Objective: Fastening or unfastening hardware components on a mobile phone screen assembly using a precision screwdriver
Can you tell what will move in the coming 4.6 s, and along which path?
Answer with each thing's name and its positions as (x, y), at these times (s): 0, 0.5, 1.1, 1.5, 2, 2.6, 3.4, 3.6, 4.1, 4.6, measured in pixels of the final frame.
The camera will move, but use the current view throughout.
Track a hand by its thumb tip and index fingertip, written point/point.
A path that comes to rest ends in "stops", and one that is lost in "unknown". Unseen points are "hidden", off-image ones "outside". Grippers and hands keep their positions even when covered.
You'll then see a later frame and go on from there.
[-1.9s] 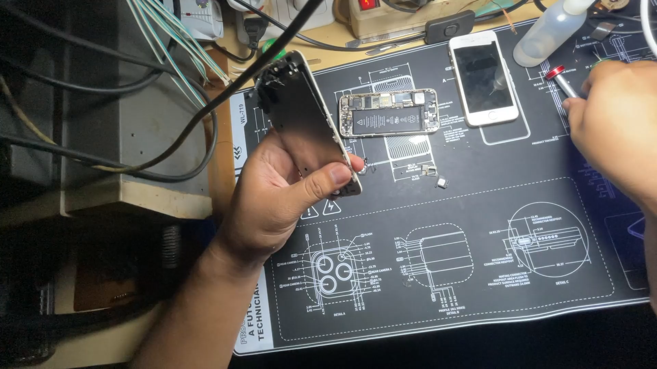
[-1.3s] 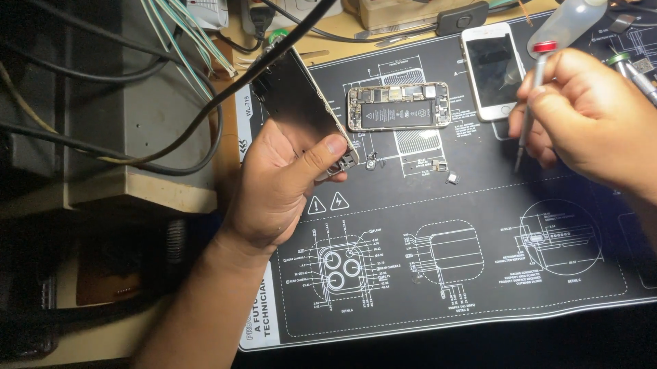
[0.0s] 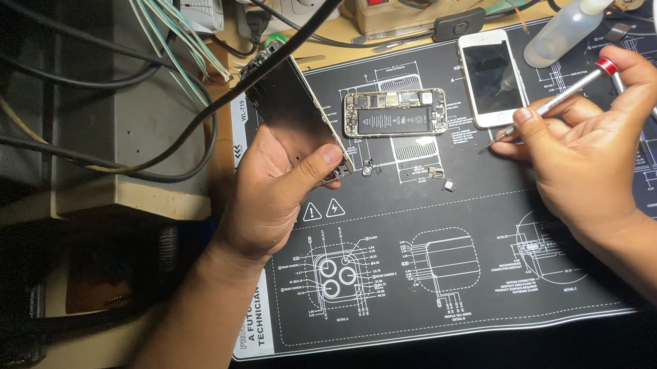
phone screen assembly with metal backplate: (297, 113) (296, 115) (297, 115) (298, 117) (302, 117) (326, 135) (342, 148) (343, 147) (339, 147) (334, 144)
silver precision screwdriver with red cap: (549, 104) (550, 104) (550, 105) (552, 105) (552, 103) (552, 125) (487, 142) (484, 141) (479, 144) (475, 142)
left hand: (334, 153)/(312, 146) (336, 155)/(318, 145) (338, 155)/(315, 148) (339, 156)/(316, 149) (340, 155)/(326, 149) (363, 165)/(367, 149) (380, 186)/(390, 181) (381, 184)/(394, 172) (379, 180)/(397, 142) (375, 179)/(385, 179)
right hand: (522, 112)/(597, 62) (521, 113)/(594, 61) (536, 116)/(602, 57) (536, 116)/(601, 57) (535, 115)/(607, 53) (518, 139)/(633, 80) (456, 144)/(577, 93) (451, 144)/(569, 92) (435, 148)/(565, 94) (439, 142)/(552, 97)

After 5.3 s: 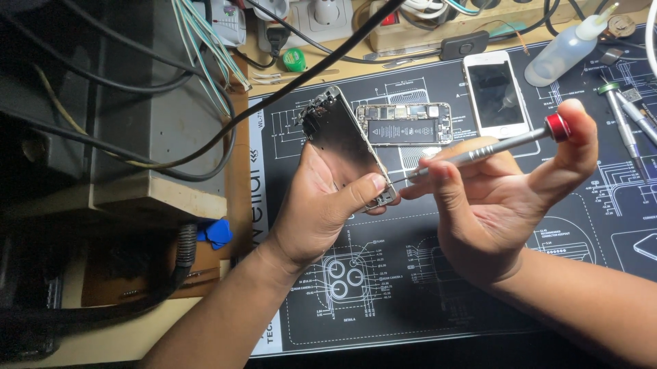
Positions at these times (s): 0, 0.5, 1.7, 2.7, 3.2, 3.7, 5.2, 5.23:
phone screen assembly with metal backplate: (347, 148) (343, 146) (333, 138) (331, 136) (330, 138) (330, 136) (350, 160) (351, 159)
silver precision screwdriver with red cap: (480, 153) (470, 144) (552, 107) (544, 114) (542, 113) (544, 116) (505, 128) (496, 127)
left hand: (385, 178)/(380, 179) (382, 173)/(385, 171) (371, 169)/(375, 171) (367, 168)/(335, 144) (367, 168)/(335, 145) (367, 168)/(342, 136) (358, 154)/(370, 142) (360, 154)/(370, 140)
right hand: (439, 160)/(567, 124) (451, 158)/(540, 107) (515, 122)/(605, 96) (520, 116)/(597, 73) (523, 117)/(597, 73) (534, 126)/(598, 72) (489, 133)/(578, 78) (481, 132)/(566, 78)

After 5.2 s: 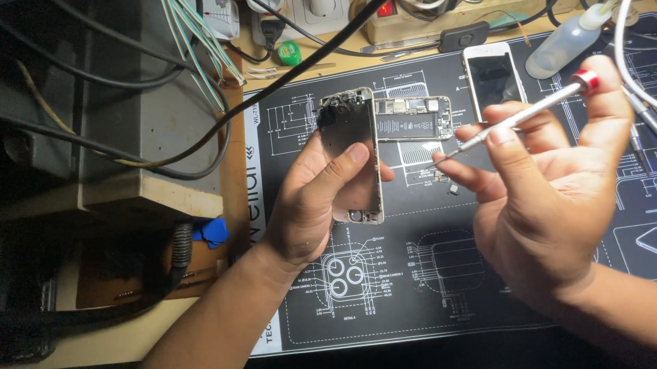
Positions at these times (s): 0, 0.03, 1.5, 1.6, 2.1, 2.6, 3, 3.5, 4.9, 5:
phone screen assembly with metal backplate: (351, 156) (352, 155) (371, 170) (372, 170) (367, 168) (368, 168) (365, 168) (368, 168) (361, 166) (361, 166)
silver precision screwdriver with red cap: (511, 122) (503, 121) (495, 133) (497, 133) (490, 129) (484, 132) (476, 130) (481, 133) stops
left hand: (360, 150)/(371, 137) (361, 149)/(372, 136) (399, 178)/(417, 165) (396, 180)/(414, 166) (392, 175)/(405, 164) (392, 172)/(406, 161) (391, 171)/(403, 162) (394, 175)/(407, 166) (405, 180)/(417, 153) (405, 180)/(417, 155)
right hand: (495, 127)/(588, 69) (487, 126)/(576, 69) (464, 136)/(581, 83) (464, 139)/(584, 86) (476, 140)/(570, 85) (451, 133)/(551, 104) (454, 129)/(547, 96) (470, 140)/(551, 91) (448, 132)/(564, 89) (440, 133)/(564, 89)

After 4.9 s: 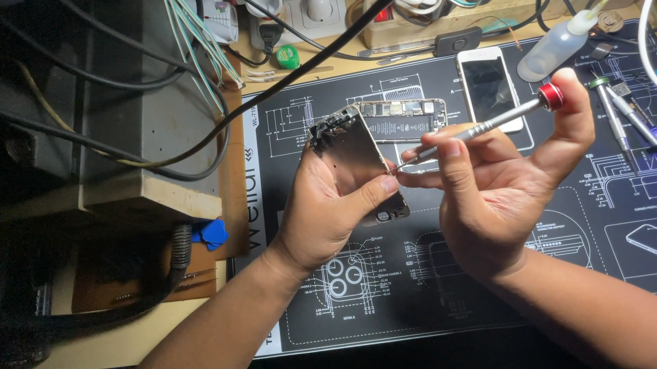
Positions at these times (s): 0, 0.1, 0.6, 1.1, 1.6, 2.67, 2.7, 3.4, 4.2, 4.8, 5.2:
phone screen assembly with metal backplate: (358, 165) (358, 165) (358, 164) (356, 167) (356, 170) (359, 183) (358, 183) (331, 165) (332, 169) stops
silver precision screwdriver with red cap: (476, 131) (477, 132) (480, 134) (474, 130) (456, 124) (456, 129) (457, 129) (468, 98) (463, 100) (456, 104) (457, 103)
left hand: (401, 178)/(412, 152) (401, 178)/(413, 154) (400, 179)/(403, 166) (397, 177)/(371, 146) (381, 165)/(371, 131) (379, 165)/(374, 153) (378, 166)/(373, 153) (352, 146)/(342, 137) (359, 155)/(349, 148) (361, 154)/(359, 154) (364, 155)/(356, 135)
right hand: (442, 132)/(550, 89) (434, 133)/(550, 89) (443, 143)/(564, 98) (443, 146)/(555, 86) (433, 135)/(515, 75) (437, 136)/(514, 80) (437, 136)/(514, 80) (445, 110)/(505, 52) (440, 114)/(494, 57) (425, 115)/(484, 61) (429, 112)/(487, 60)

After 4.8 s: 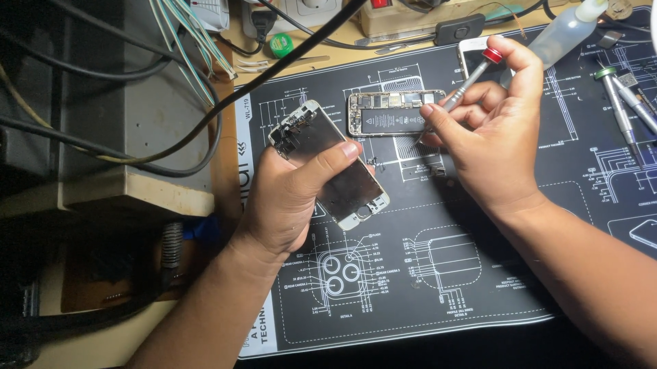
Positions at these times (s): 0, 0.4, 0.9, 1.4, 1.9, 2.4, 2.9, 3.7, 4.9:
phone screen assembly with metal backplate: (328, 165) (330, 167) (332, 167) (333, 166) (331, 170) (355, 154) (382, 176) stops
silver precision screwdriver with red cap: (458, 95) (459, 94) (461, 94) (461, 93) (471, 93) (488, 100) (482, 129) stops
left hand: (359, 148)/(356, 148) (361, 150)/(353, 128) (363, 150)/(358, 132) (363, 149)/(358, 129) (342, 174)/(323, 179) (358, 159)/(339, 163) (409, 195)/(403, 169) (409, 191)/(399, 186) (409, 196)/(401, 186)
right hand: (425, 107)/(489, 49) (429, 104)/(491, 48) (439, 106)/(495, 50) (439, 104)/(499, 45) (443, 103)/(512, 45) (455, 106)/(540, 47) (448, 133)/(541, 75) (440, 142)/(542, 80) (431, 145)/(533, 76)

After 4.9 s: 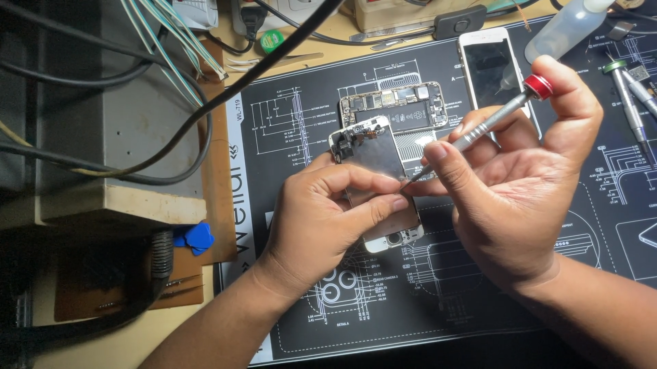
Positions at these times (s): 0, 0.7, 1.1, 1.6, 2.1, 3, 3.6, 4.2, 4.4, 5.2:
phone screen assembly with metal backplate: (376, 183) (368, 168) (368, 180) (374, 188) (373, 189) (373, 189) (369, 187) (366, 188) (365, 187) (362, 183)
silver precision screwdriver with red cap: (476, 133) (545, 116) (544, 133) (515, 144) (510, 147) (506, 146) (513, 149) (504, 145) (504, 146) (493, 138)
left hand: (404, 201)/(396, 191) (376, 184)/(324, 140) (388, 180)/(392, 122) (401, 186)/(419, 141) (398, 189)/(410, 145) (396, 185)/(406, 137) (394, 183)/(407, 137) (393, 179)/(409, 135) (393, 177)/(408, 139) (388, 175)/(393, 139)
right hand: (427, 148)/(536, 74) (505, 109)/(645, 56) (504, 127)/(655, 83) (471, 144)/(612, 94) (464, 149)/(607, 97) (459, 148)/(598, 95) (487, 154)/(620, 105) (474, 155)/(611, 101) (458, 148)/(613, 100) (437, 149)/(589, 88)

